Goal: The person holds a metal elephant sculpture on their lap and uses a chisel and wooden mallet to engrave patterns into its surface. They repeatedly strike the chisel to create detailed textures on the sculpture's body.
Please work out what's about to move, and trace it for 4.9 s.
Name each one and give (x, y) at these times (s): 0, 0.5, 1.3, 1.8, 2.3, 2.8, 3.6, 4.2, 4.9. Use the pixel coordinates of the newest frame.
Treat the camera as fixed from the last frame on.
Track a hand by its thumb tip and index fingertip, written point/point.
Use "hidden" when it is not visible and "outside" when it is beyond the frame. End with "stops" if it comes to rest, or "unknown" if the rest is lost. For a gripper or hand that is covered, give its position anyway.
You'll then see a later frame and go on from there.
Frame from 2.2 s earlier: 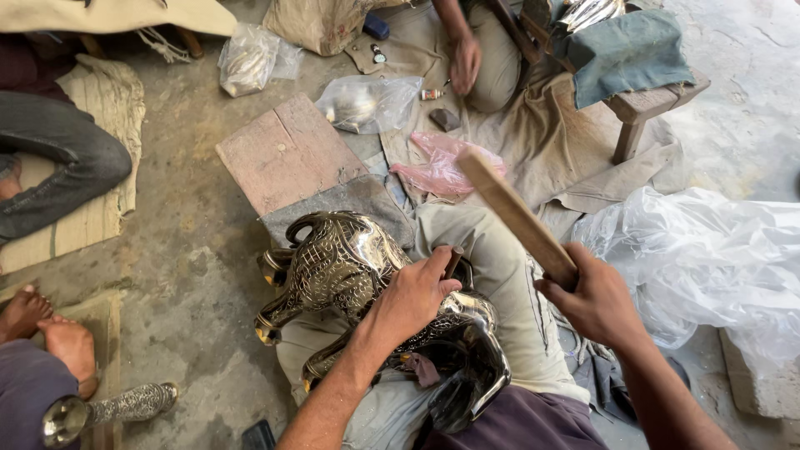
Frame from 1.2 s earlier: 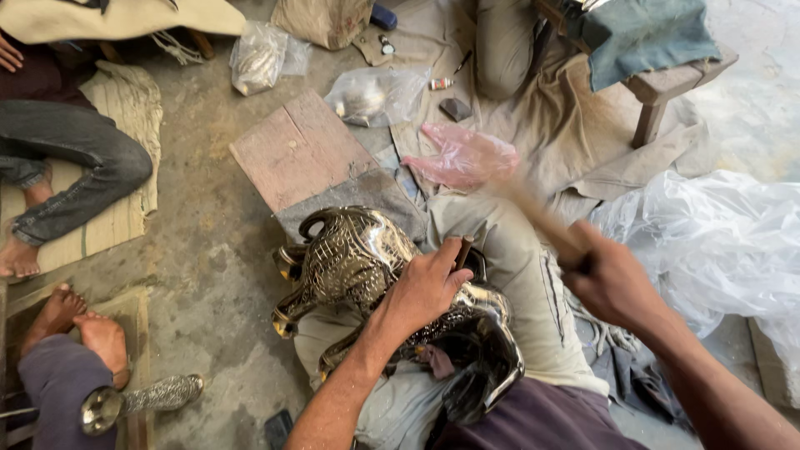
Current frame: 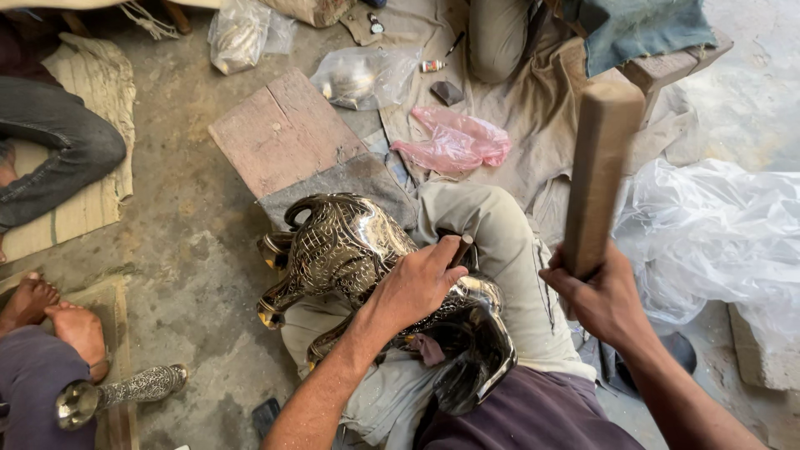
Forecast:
wooden mallet stick: (595, 194) (520, 241) (585, 208) (550, 228) (588, 219) (537, 242) (530, 267) (568, 223) (571, 172)
small chisel: (460, 251) (460, 253) (461, 255) (464, 256) (466, 258) (467, 264) (411, 269) (408, 293) (438, 275)
left hand: (467, 273)/(459, 246) (465, 271)/(463, 239) (466, 275)/(462, 245) (466, 279)/(461, 250) (463, 279)/(462, 248) (462, 288)/(464, 252) (432, 277)/(427, 258) (427, 293)/(403, 279) (457, 284)/(443, 270)
right hand: (551, 272)/(563, 260) (559, 284)/(566, 263) (542, 271)/(561, 255) (545, 280)/(560, 261) (541, 277)/(566, 273) (542, 295)/(575, 281) (549, 314)/(578, 303) (569, 282)/(586, 240) (566, 241)/(567, 212)

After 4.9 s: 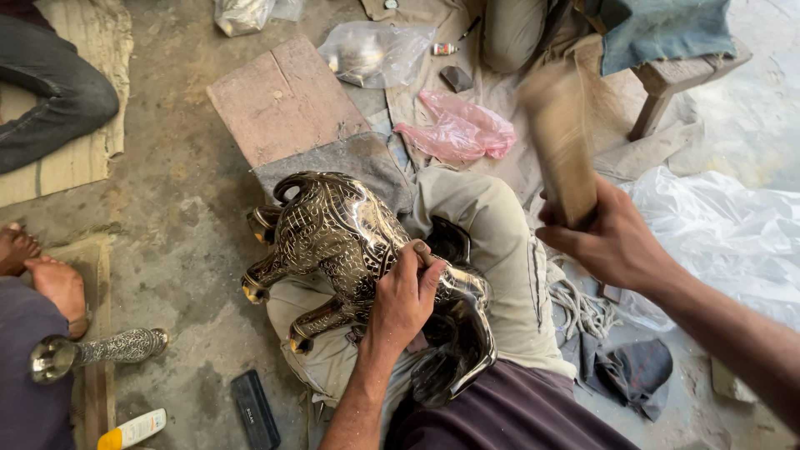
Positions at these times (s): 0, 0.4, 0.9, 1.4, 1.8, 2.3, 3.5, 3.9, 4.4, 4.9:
wooden mallet stick: (565, 162) (547, 144) (543, 167) (522, 179) (557, 147) (526, 179) (580, 149) (537, 194) (530, 192) (535, 179)
small chisel: (424, 255) (420, 252) (423, 248) (421, 249) (424, 246) (424, 248) (423, 239) stops
left hand: (441, 265)/(429, 250) (438, 263)/(425, 246) (435, 261)/(424, 243) (434, 260)/(423, 243) (434, 257)/(424, 242) (434, 260)/(426, 243) (440, 247)/(424, 235) (437, 247)/(425, 234) (437, 249)/(422, 231) (437, 246)/(423, 226)
right hand: (553, 231)/(557, 202) (536, 208)/(541, 185) (542, 177)/(545, 187) (544, 205)/(536, 181) (535, 209)/(542, 179) (544, 211)/(539, 181) (539, 216)/(549, 188) (560, 186)/(541, 177) (556, 192)/(528, 169) (556, 178)/(526, 145)

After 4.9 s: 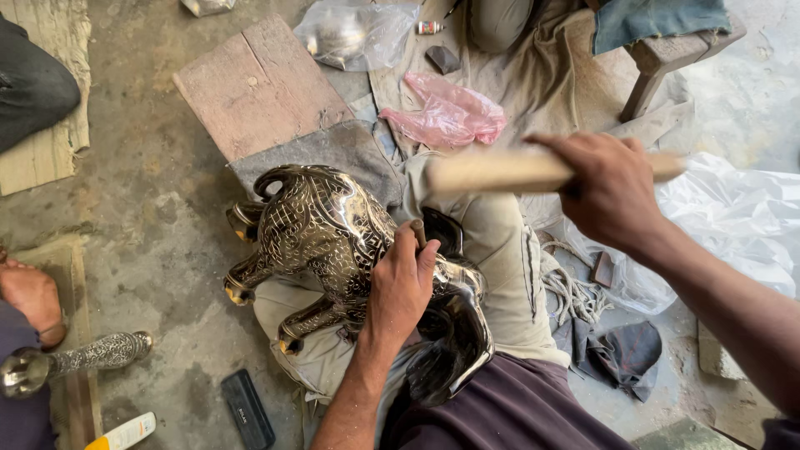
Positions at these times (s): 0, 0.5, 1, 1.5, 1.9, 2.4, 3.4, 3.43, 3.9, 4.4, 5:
wooden mallet stick: (538, 171) (548, 184) (521, 150) (501, 211) (488, 194) (476, 179) (488, 126) (477, 176) (479, 197) (494, 188) (483, 167)
left hand: (436, 242)/(421, 222) (434, 246)/(421, 230) (441, 247)/(425, 236) (437, 246)/(421, 241) (436, 243)/(421, 237) (434, 247)/(420, 240) (440, 248)/(424, 243) (440, 248)/(424, 243) (442, 247)/(429, 236) (432, 242)/(418, 243) (447, 245)/(429, 237)
right hand: (559, 170)/(529, 135) (569, 189)/(544, 153) (532, 246)/(538, 188) (549, 209)/(532, 193) (536, 203)/(524, 184) (523, 197)/(512, 176) (522, 198)/(525, 167) (524, 197)/(523, 174) (528, 189)/(514, 176) (544, 203)/(541, 177) (526, 201)/(521, 181)

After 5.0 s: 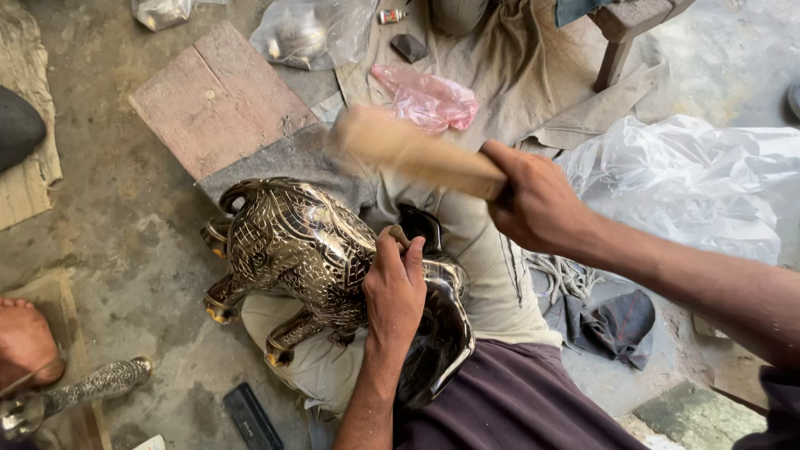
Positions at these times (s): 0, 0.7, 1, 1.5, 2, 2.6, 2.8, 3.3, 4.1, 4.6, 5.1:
wooden mallet stick: (444, 162) (481, 203) (448, 187) (458, 229) (472, 223) (442, 220) (463, 217) (437, 217) (458, 168) (505, 203) (528, 174)
small chisel: (399, 239) (407, 241) (365, 270) (393, 275) (391, 271) (393, 266) (394, 267) (394, 260) (371, 275) (356, 287) (387, 271)
left hand: (420, 244)/(402, 237) (424, 241)/(408, 236) (382, 266)/(376, 268) (410, 263)/(396, 257) (408, 265)/(397, 260) (412, 260)/(400, 261) (412, 262)/(400, 258) (412, 257)/(401, 260) (391, 266)/(383, 265) (376, 274)/(366, 271) (402, 273)/(387, 253)
right hand: (491, 193)/(484, 173) (525, 197)/(513, 187) (507, 227)/(508, 199) (486, 215)/(471, 202) (485, 200)/(484, 201) (483, 205)/(469, 194) (489, 205)/(481, 201) (497, 209)/(478, 190) (502, 214)/(498, 173) (532, 203)/(514, 179) (541, 168)/(527, 152)

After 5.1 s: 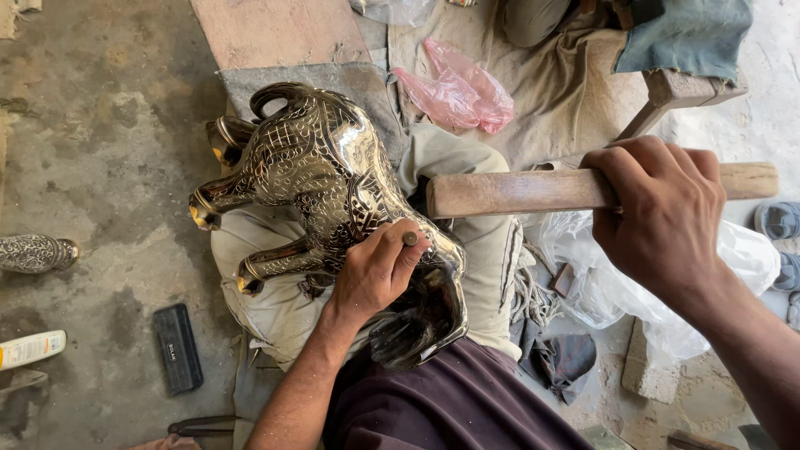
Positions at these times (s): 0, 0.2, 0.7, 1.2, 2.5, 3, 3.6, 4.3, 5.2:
wooden mallet stick: (588, 189) (581, 192) (563, 199) (551, 197) (599, 145) (647, 128) (566, 211) (580, 214) (617, 156)
small chisel: (409, 241) (416, 238) (416, 235) (416, 237) (414, 235) (417, 234) (421, 239) (374, 232) (411, 244)
left hand: (423, 247)/(415, 222) (425, 247)/(419, 224) (427, 246)/(420, 222) (429, 246)/(420, 226) (431, 244)/(421, 225) (431, 247)/(425, 219) (431, 245)/(430, 220) (393, 240)/(386, 233) (424, 253)/(420, 233)
right hand: (601, 187)/(598, 167) (588, 185)/(588, 168) (583, 191)/(575, 182) (582, 209)/(568, 179) (552, 193)/(569, 178) (561, 198)/(575, 172) (577, 199)/(569, 187) (604, 221)/(596, 199) (547, 213)/(553, 191)

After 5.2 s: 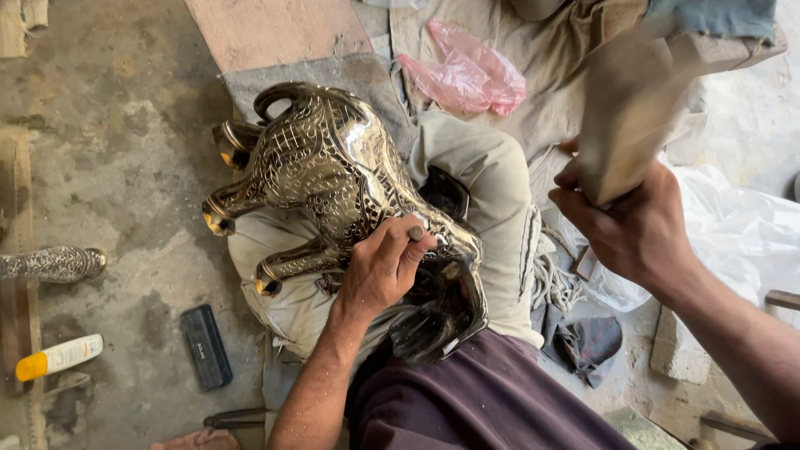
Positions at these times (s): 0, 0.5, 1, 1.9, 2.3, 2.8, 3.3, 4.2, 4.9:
wooden mallet stick: (625, 131) (627, 125) (579, 214) (563, 198) (562, 228) (537, 224) (535, 222) (529, 219) (499, 158)
small chisel: (415, 235) (416, 236) (416, 243) (385, 249) (345, 273) (303, 299) (307, 280) (301, 222) (371, 86)
engraved metal elephant sculpture: (346, 195) (346, 195) (346, 195) (346, 195) (346, 195) (371, 210) stops
left hand: (429, 243)/(423, 223) (428, 243)/(420, 221) (428, 249)/(430, 221) (405, 249)/(392, 233) (414, 262)/(409, 254) (316, 295)/(311, 290) (315, 273)/(309, 268) (324, 218)/(299, 203) (397, 102)/(377, 81)
right hand: (552, 195)/(558, 172) (551, 198)/(555, 181) (581, 192)/(568, 164) (601, 229)/(598, 181) (566, 226)/(558, 192) (514, 242)/(520, 249) (510, 234)/(515, 244) (505, 230)/(515, 240) (494, 224)/(511, 201)

